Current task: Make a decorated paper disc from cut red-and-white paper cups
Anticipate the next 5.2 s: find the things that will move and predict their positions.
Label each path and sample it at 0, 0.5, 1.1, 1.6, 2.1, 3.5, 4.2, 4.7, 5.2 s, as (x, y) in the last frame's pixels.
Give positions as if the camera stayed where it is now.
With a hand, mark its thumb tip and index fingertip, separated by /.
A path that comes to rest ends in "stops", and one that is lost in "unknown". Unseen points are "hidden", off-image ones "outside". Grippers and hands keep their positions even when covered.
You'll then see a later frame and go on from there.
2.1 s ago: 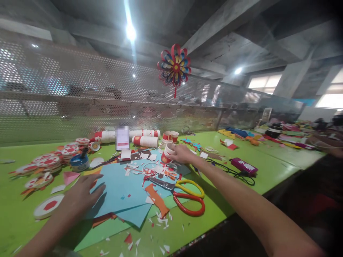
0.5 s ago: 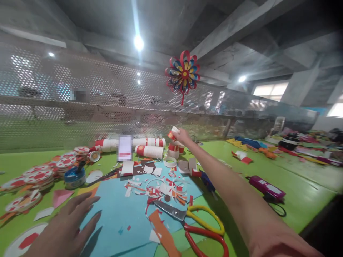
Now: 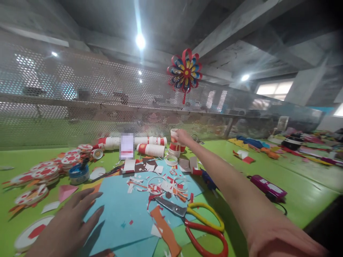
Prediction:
scissors with red and yellow handles: (192, 218) (192, 218) (189, 216) (218, 216) (234, 227) (202, 210) (205, 212) (210, 211) (202, 210)
stack of colored paper sheets, light blue on top: (131, 211) (131, 211) (131, 207) (133, 203) (131, 206) (131, 209) stops
left hand: (98, 206)/(102, 197) (96, 204)/(95, 196) (105, 195)/(97, 186) (98, 204)/(97, 195) (90, 203)/(79, 195) (69, 223)/(66, 227) (108, 208)/(114, 205) (165, 182)/(163, 180) (187, 188)/(184, 185)
right hand: (174, 138)/(175, 135) (170, 140)/(172, 137) (213, 237)/(193, 215) (245, 244)/(220, 212) outside/(234, 223) (219, 231)/(200, 202) (211, 242)/(197, 212) (221, 243)/(199, 210) (208, 241)/(191, 205)

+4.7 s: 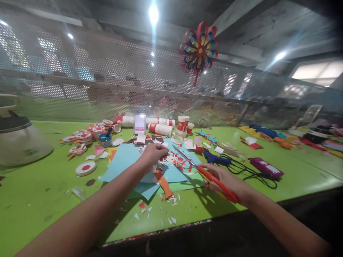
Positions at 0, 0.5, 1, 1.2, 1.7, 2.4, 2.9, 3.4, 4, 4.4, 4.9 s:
scissors with red and yellow handles: (204, 172) (197, 170) (252, 211) (261, 218) (234, 180) stops
red-and-white cup wall piece: (198, 145) (198, 145) (198, 145) (198, 145) (198, 145) (198, 145) (198, 145) (195, 144) (189, 140) stops
left hand: (170, 150)/(169, 149) (188, 155)/(185, 154) (155, 157)/(155, 149) (155, 158)/(159, 149) (154, 160)/(159, 158) (156, 158)/(156, 159) (158, 162)/(158, 162) (162, 170)/(162, 171) (163, 172)/(164, 176) (164, 172)/(163, 178) (163, 173)/(162, 179)
right hand: (207, 188)/(195, 170) (197, 184)/(189, 165) (272, 232)/(242, 197) (281, 238)/(253, 205) (238, 183)/(235, 174) (204, 142)/(205, 141) (196, 137)/(197, 136) (193, 146)/(193, 143) (186, 140)/(186, 137) (184, 137)/(184, 134) (182, 132)/(182, 130)

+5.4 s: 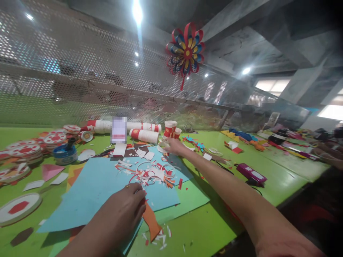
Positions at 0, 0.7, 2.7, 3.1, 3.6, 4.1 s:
stack of colored paper sheets, light blue on top: (118, 187) (118, 187) (118, 187) (118, 187) (125, 185) (131, 183)
orange paper strip: (151, 221) (151, 221) (151, 221) (151, 221) (148, 217) (152, 208)
white paper cup cutout piece: (163, 148) (164, 148) (185, 147) stops
left hand: (144, 200)/(144, 209) (145, 200)/(143, 209) (133, 172)/(139, 167) (100, 169)/(105, 164) (85, 178)/(84, 173) unknown
right hand: (163, 147)/(164, 144) (162, 149)/(162, 147) (180, 144)/(181, 141) (180, 154)/(181, 151) (177, 167)/(179, 163) (178, 170)/(179, 165)

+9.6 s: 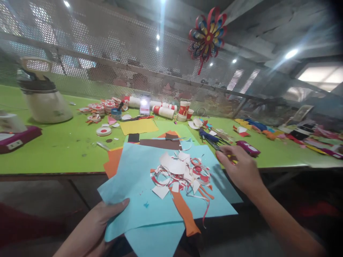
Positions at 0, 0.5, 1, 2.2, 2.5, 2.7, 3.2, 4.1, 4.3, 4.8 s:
stack of colored paper sheets, light blue on top: (161, 189) (163, 192) (161, 192) (173, 192) (189, 198) (201, 200) (224, 213) (214, 208) (207, 203) (206, 208)
pile of red-and-white paper scraps: (181, 175) (181, 176) (182, 177) (194, 188) (207, 192) (236, 202) (262, 229) outside outside outside
orange paper strip: (185, 213) (186, 216) (187, 216) (194, 227) (207, 228) (219, 232) outside hidden hidden hidden
left hand: (138, 211)/(139, 189) (138, 210)/(138, 190) (139, 212)/(138, 194) (148, 216)/(146, 193) (164, 212)/(162, 193) (173, 208)/(172, 191) (200, 213)/(198, 192) (190, 207)/(190, 188) (183, 201)/(184, 187) (182, 197)/(182, 183)
right hand: (213, 154)/(213, 150) (183, 155)/(179, 157) (188, 110)/(189, 111) (217, 188)/(211, 182) (237, 184)/(227, 183) (247, 182)/(238, 181) (250, 240)/(240, 231) (216, 233)/(207, 231) (194, 222)/(187, 220) (258, 199)/(253, 189)

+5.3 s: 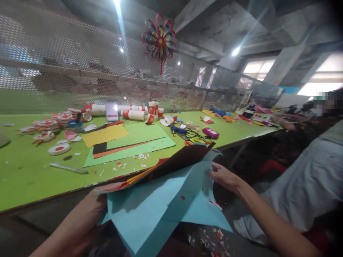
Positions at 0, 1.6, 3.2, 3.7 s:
stack of colored paper sheets, light blue on top: (166, 200) (186, 182) (124, 133) (124, 133)
left hand: (134, 193)/(138, 179) (158, 197)/(163, 187) unknown
right hand: (209, 176)/(200, 169) (212, 168)/(212, 171) (89, 200)/(99, 169) (136, 180)/(142, 157)

